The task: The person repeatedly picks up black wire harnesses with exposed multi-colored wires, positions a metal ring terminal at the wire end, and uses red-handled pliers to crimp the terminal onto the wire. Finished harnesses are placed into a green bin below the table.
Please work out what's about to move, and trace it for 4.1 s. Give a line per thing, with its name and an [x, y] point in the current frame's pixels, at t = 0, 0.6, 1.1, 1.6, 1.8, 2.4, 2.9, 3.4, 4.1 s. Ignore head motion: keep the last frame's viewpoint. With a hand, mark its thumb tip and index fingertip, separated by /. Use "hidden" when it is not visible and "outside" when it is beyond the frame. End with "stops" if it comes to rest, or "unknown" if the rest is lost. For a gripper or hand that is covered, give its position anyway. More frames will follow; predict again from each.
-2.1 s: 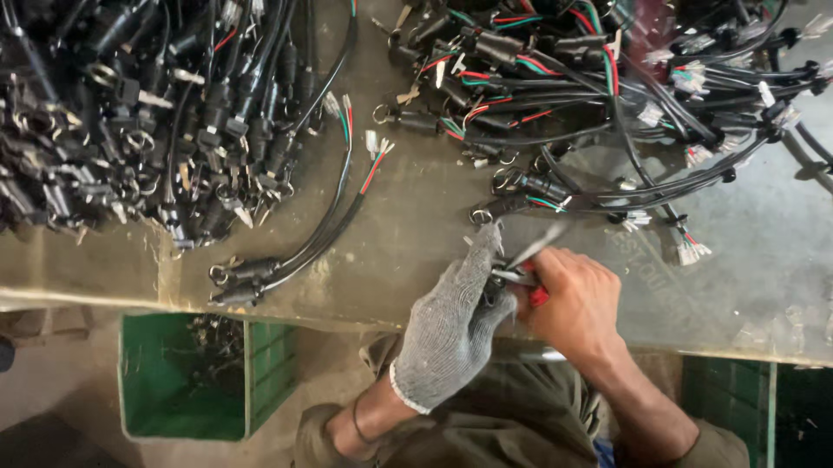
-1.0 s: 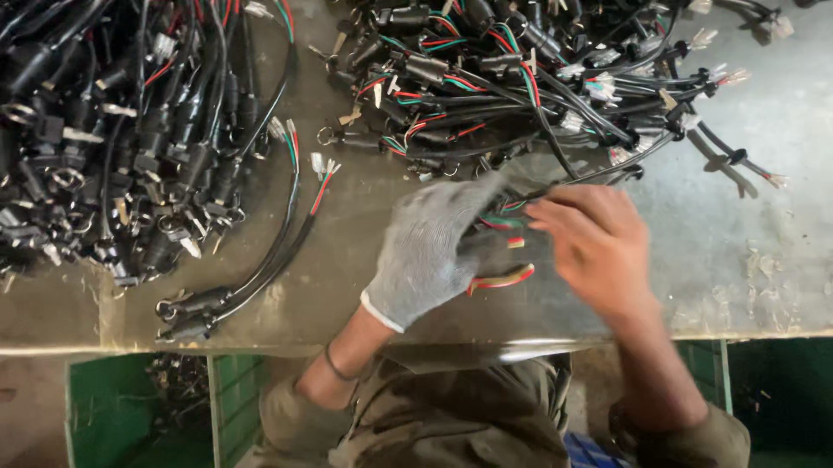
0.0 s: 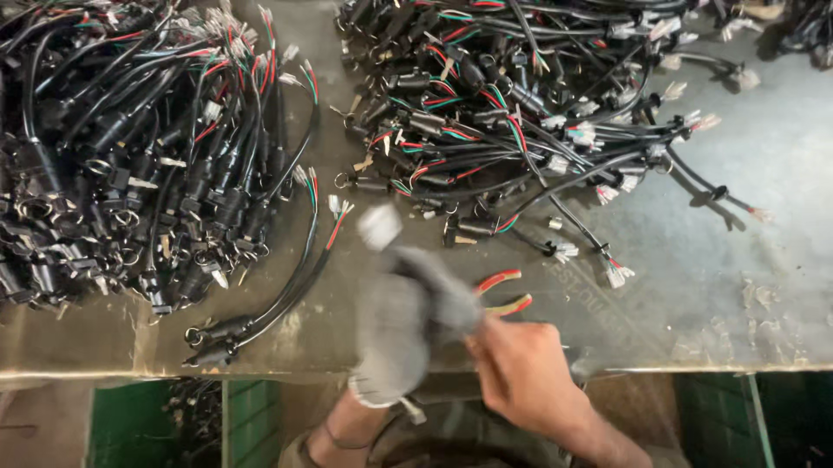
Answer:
red-handled pliers: [495, 295] [495, 295] [495, 295] [495, 295] [495, 295] [495, 295] [495, 295] [495, 295] [529, 281]
black wire harness with key switch: [449, 299] [613, 381] [402, 280] [400, 316] [391, 299] [414, 262] [372, 304] [418, 216] [533, 241]
left hand: [397, 291]/[430, 290] [561, 411]/[567, 395] [454, 301]/[454, 280] [482, 329]/[457, 273] [483, 323]/[458, 285] [481, 323]/[465, 273] [475, 349]/[486, 312] [472, 323]/[480, 304] [447, 340]/[465, 316]
right hand: [474, 340]/[477, 325] [719, 349]/[748, 358] [486, 309]/[479, 283] [505, 317]/[495, 286] [511, 323]/[497, 288] [496, 316]/[485, 301] [483, 338]/[459, 320] [479, 326]/[471, 326] [523, 296]/[510, 290]

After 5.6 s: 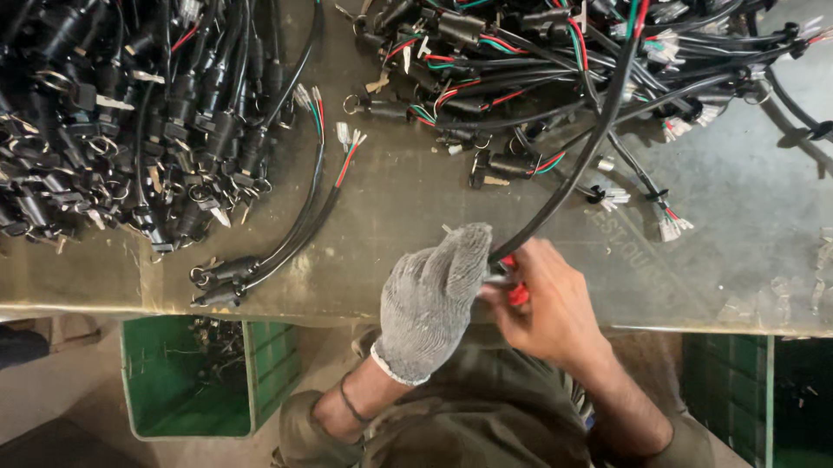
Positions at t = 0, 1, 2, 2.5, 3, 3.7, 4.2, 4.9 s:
red-handled pliers: [509, 279] [552, 240] stops
black wire harness with key switch: [605, 127] [636, 119] [463, 282] [635, 369] [518, 183] [393, 249] [460, 146] [421, 237]
left hand: [475, 283]/[477, 228] [449, 227]/[432, 175] [436, 245]/[473, 243] [583, 384]/[601, 367] [484, 250]/[508, 245] [520, 281]/[500, 225] [515, 272]/[505, 214] [526, 321]/[537, 304]
right hand: [496, 290]/[505, 253] [571, 179]/[546, 150] [483, 297]/[498, 295] [745, 282]/[678, 306] [575, 212]/[597, 147] [539, 275]/[524, 240] [537, 262]/[522, 241] [529, 317]/[504, 302]

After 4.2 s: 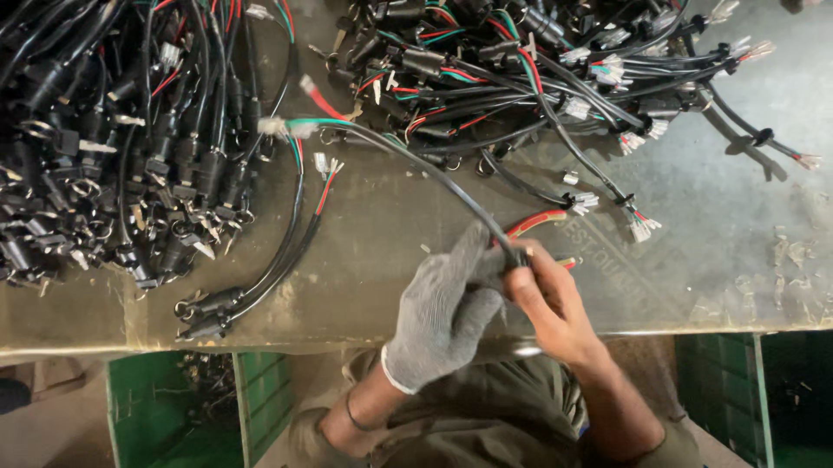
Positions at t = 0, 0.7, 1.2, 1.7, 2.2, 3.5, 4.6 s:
red-handled pliers: [528, 231] [528, 231] [506, 251] [531, 278] [511, 279] [516, 303] [531, 230]
black wire harness with key switch: [429, 170] [397, 258] [445, 137] [564, 193] [569, 231] [505, 294] [280, 105]
left hand: [489, 286]/[474, 231] [501, 333]/[510, 316] [458, 253]/[473, 232] [479, 289]/[503, 255] [479, 296]/[499, 254] [483, 341]/[496, 266] [450, 207]/[423, 130]
right hand: [514, 276]/[499, 256] [510, 331]/[486, 317] [491, 300]/[518, 233] [516, 276]/[511, 263] [493, 268]/[520, 261] [492, 299]/[501, 278] [588, 161]/[578, 158]

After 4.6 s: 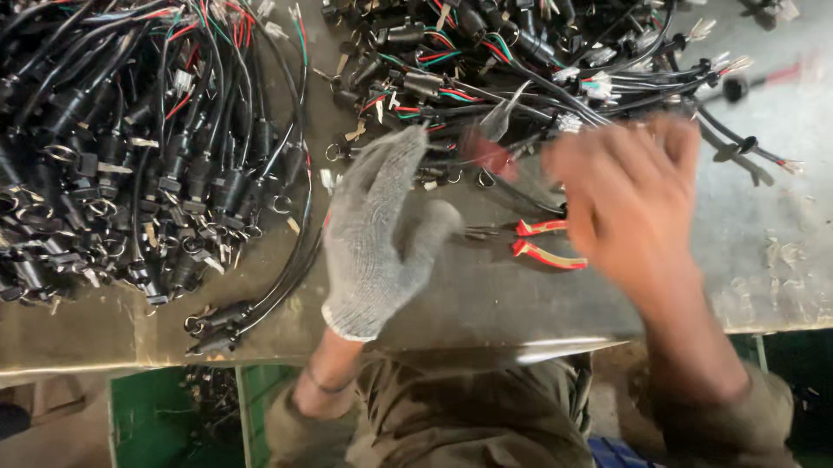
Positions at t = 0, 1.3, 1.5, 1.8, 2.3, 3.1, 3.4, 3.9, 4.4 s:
black wire harness with key switch: [625, 130] [491, 246] [516, 289] [608, 291] [380, 243] [411, 219] [375, 263] [436, 212] [423, 172]
left hand: [452, 219]/[425, 148] [476, 269]/[477, 237] [515, 298]/[524, 287] [548, 336]/[555, 318] [470, 272]/[472, 246] [504, 286]/[507, 254] [493, 303]/[505, 272] [487, 285]/[497, 274] [438, 261]/[450, 236]
right hand: [581, 174]/[572, 172] [498, 287]/[509, 243] [533, 293]/[504, 271] [816, 177]/[730, 217] [504, 282]/[494, 262] [518, 285]/[507, 263] [499, 290]/[481, 283] [488, 298]/[483, 292] [505, 269]/[533, 226]

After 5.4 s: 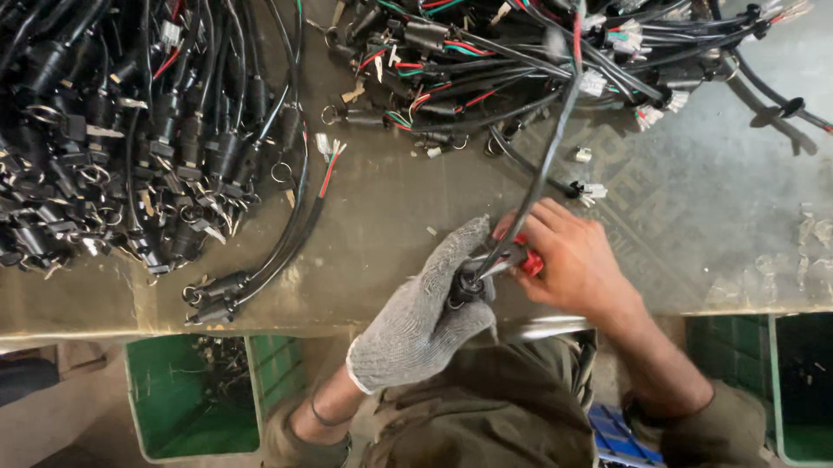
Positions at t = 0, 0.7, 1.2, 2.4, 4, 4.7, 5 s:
red-handled pliers: [518, 259] [514, 268] [498, 275] [533, 218] stops
black wire harness with key switch: [538, 182] [586, 171] [593, 161] hidden hidden hidden hidden
black wire harness with key switch: hidden hidden hidden [512, 13] [468, 261] [620, 283] [462, 139]
left hand: [484, 314]/[472, 225] [479, 291]/[472, 232] [465, 282]/[466, 228] [418, 190]/[378, 112] [419, 259]/[433, 236] [546, 308]/[541, 285] [453, 241]/[472, 231]
right hand: [515, 270]/[507, 238] [515, 277]/[526, 257] [490, 289]/[503, 259] [527, 26]/[521, 7] [476, 279]/[467, 252] outside/[776, 258] [499, 221]/[491, 210]

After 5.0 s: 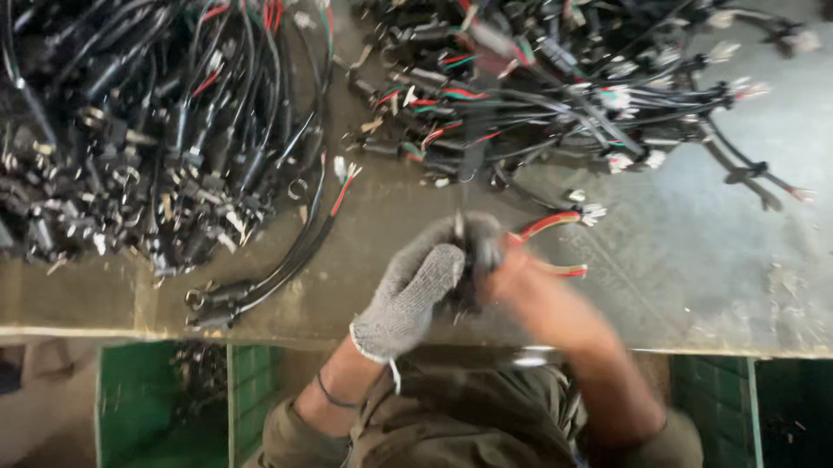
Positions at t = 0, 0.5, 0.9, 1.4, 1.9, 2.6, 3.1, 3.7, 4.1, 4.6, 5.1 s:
red-handled pliers: [536, 242] [536, 242] [536, 242] [536, 242] [536, 242] [591, 232] [516, 282] [508, 282] [518, 290] [506, 290] [513, 289]
black wire harness with key switch: [469, 175] [387, 280] [391, 259] [388, 244] [445, 179] [554, 166] [553, 226] [527, 213] [527, 179] [544, 178] [550, 256]
left hand: [456, 267]/[473, 258] [485, 304]/[456, 244] [500, 300]/[488, 238] [501, 311]/[515, 264] [495, 293]/[506, 276] [482, 278]/[503, 262] [468, 287]/[481, 245] [487, 311]/[468, 248] [485, 312]/[473, 254] [470, 307]/[476, 247] [491, 331]/[491, 266]
right hand: [497, 252]/[490, 242] [506, 297]/[497, 268] [507, 300]/[498, 270] [502, 296]/[483, 271] [500, 289]/[488, 261] [553, 259]/[573, 230] [500, 288]/[503, 267] [500, 299]/[511, 275] [515, 305]/[531, 289] [496, 312]/[510, 285] [499, 298]/[505, 272]

